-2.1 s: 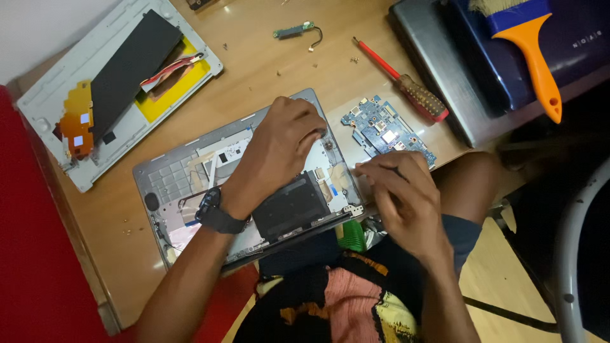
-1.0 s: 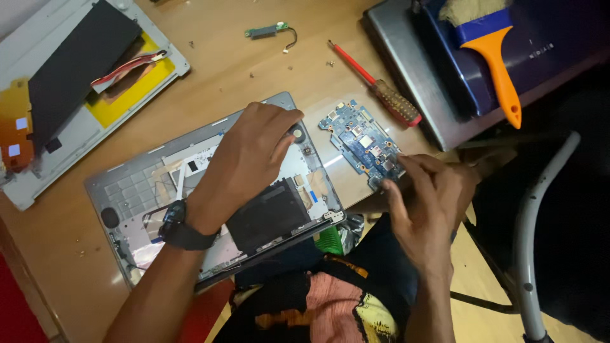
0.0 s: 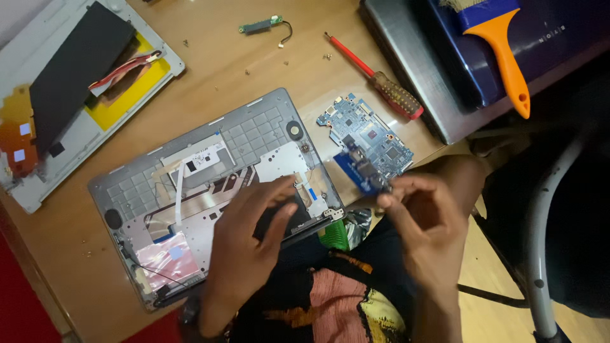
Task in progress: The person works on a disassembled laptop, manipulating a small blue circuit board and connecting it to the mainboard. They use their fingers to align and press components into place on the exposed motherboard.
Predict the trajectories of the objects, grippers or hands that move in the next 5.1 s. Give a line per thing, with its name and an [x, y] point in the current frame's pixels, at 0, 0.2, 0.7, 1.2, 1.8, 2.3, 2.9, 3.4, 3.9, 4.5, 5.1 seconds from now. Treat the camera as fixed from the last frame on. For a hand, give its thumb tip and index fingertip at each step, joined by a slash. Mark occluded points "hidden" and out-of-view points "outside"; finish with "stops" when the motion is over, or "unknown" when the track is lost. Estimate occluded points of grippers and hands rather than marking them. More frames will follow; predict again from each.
small blue circuit board: [362, 170] [345, 192] [308, 255] [319, 254] [329, 184] [321, 181] [320, 183] [340, 194] [351, 221] [352, 192] [311, 192]
left hand: [292, 207]/[293, 178] [309, 196]/[311, 159] [287, 249]/[287, 236] [297, 243]/[298, 232] [296, 167]/[311, 167] [282, 168]/[303, 167] [282, 170]/[302, 164] [323, 200]/[319, 186] [343, 278]/[346, 258] [257, 185]/[269, 152] [307, 168]/[314, 153]
right hand: [381, 201]/[394, 184] [364, 219]/[376, 207] [324, 296]/[326, 271] [331, 300]/[329, 248] [339, 230]/[339, 192] [338, 225]/[335, 186] [338, 221]/[339, 189] [348, 223]/[356, 195] [357, 253]/[360, 214] [364, 200]/[371, 179] [335, 192]/[334, 183]

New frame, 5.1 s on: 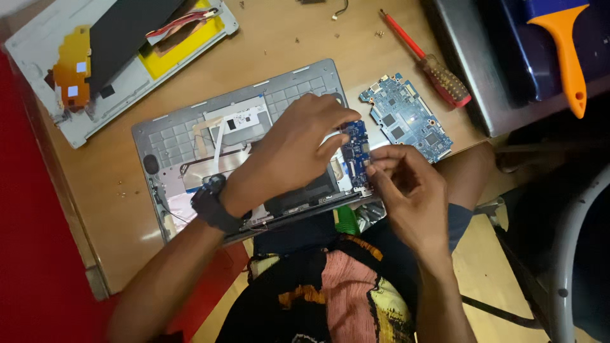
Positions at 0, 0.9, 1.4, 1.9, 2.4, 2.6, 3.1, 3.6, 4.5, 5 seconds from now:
small blue circuit board: [356, 154] [350, 155] [353, 157] [357, 152] [357, 149] [357, 147] [362, 140] stops
left hand: [347, 138]/[356, 124] [345, 132]/[348, 123] [341, 137]/[346, 124] [347, 155]/[354, 117] [348, 163]/[355, 117] [348, 161]/[354, 112] [350, 151]/[363, 104] [348, 146]/[356, 107] [359, 176]/[361, 112] [372, 164]/[357, 117]
right hand: [372, 166]/[372, 156] [369, 165]/[363, 152] [386, 174]/[381, 166] [374, 185]/[371, 172] [375, 177]/[373, 165] [375, 174]/[374, 164] [379, 172]/[377, 156] [381, 171]/[378, 159] [377, 188]/[381, 173] [377, 188]/[379, 174]

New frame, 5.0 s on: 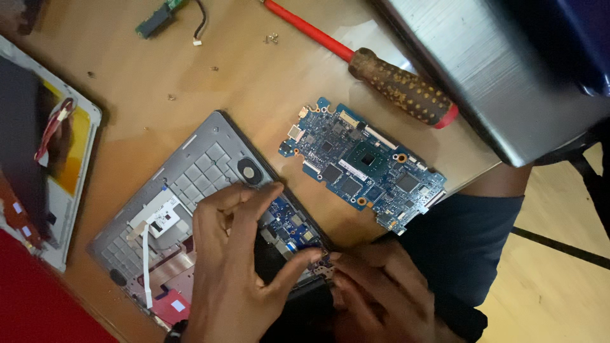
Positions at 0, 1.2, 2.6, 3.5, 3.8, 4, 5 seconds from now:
small blue circuit board: [293, 229] [286, 247] [278, 252] [268, 255] [257, 252] stops
left hand: [319, 254]/[279, 188] [236, 245]/[262, 217] [233, 271]/[253, 252] [238, 297]/[253, 286] [247, 293]/[250, 285] [239, 293]/[250, 281] [250, 295]/[264, 282]
right hand: [337, 279]/[336, 257] [336, 282]/[323, 257] [336, 284]/[303, 260] [318, 291]/[293, 274] [275, 288]/[280, 275] [279, 277]/[282, 267] [279, 277]/[275, 266]

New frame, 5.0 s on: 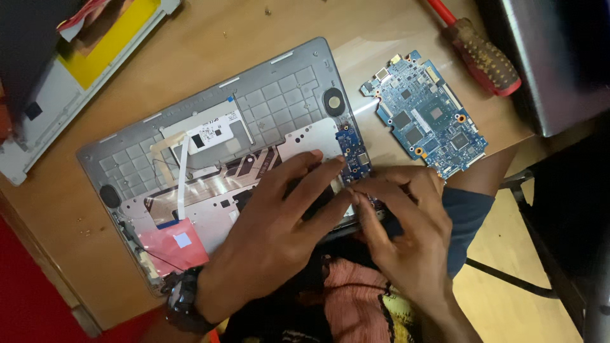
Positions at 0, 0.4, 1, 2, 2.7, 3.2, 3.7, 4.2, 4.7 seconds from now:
left hand: [326, 205]/[346, 193] [316, 194]/[345, 189] [323, 190]/[347, 183] [355, 189]/[348, 192] [344, 186]/[322, 195] [347, 172]/[329, 194] [375, 178]/[354, 190] [377, 186]/[361, 170] [319, 215]/[343, 190]
right hand: [358, 193]/[353, 183] [356, 193]/[354, 182] [357, 191]/[355, 182] [360, 191]/[358, 185] [358, 191]/[358, 185] [358, 190]/[358, 182] [367, 189]/[368, 190] [363, 188]/[365, 182] [355, 187]/[357, 182]

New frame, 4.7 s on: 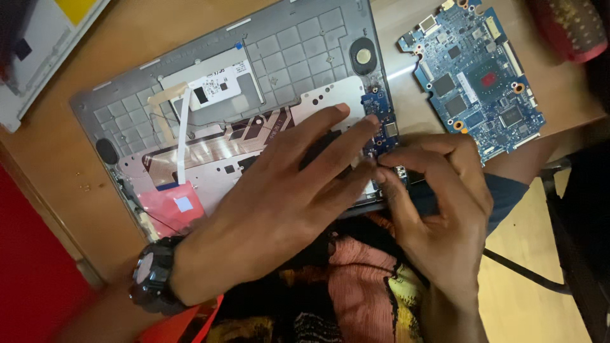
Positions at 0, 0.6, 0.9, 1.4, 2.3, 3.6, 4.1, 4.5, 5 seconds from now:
left hand: [334, 191]/[365, 165] [338, 193]/[353, 165] [339, 171]/[348, 154] [369, 177]/[357, 153] [342, 166]/[357, 166] [361, 165]/[359, 151] [361, 166]/[355, 157] [364, 164]/[359, 151] [360, 169]/[357, 155]
right hand: [381, 162]/[383, 157] [379, 163]/[381, 156] [379, 163]/[375, 157] [388, 165]/[370, 166] [390, 172]/[374, 171] [385, 175]/[374, 168] [380, 173]/[372, 164] [382, 177]/[374, 160] [390, 174]/[371, 167]

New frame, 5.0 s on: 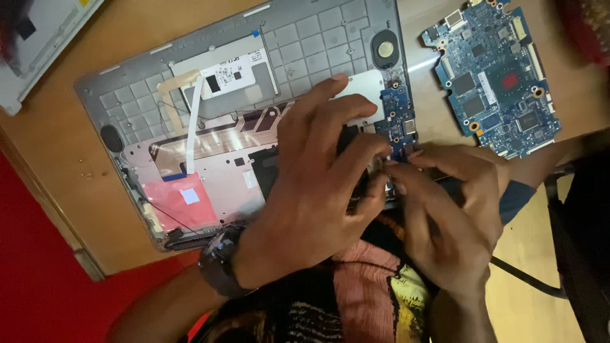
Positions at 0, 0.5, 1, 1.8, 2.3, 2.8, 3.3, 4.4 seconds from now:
short white ribbon cable with blue tab: [384, 162] [383, 171] [378, 178] [372, 180] [378, 175] [377, 173] [378, 173] hidden
left hand: [378, 168]/[379, 154] [376, 154]/[376, 159] [370, 146]/[380, 158] [380, 150]/[358, 162] [395, 152]/[376, 160] [367, 138]/[366, 161] [387, 144]/[378, 156] [396, 172]/[386, 155]
right hand: [412, 174]/[390, 166] [402, 174]/[394, 165] [381, 184]/[392, 170] [375, 188]/[388, 167] [386, 180]/[394, 169] [382, 185]/[388, 173] [382, 178]/[389, 168] [381, 176]/[393, 170]

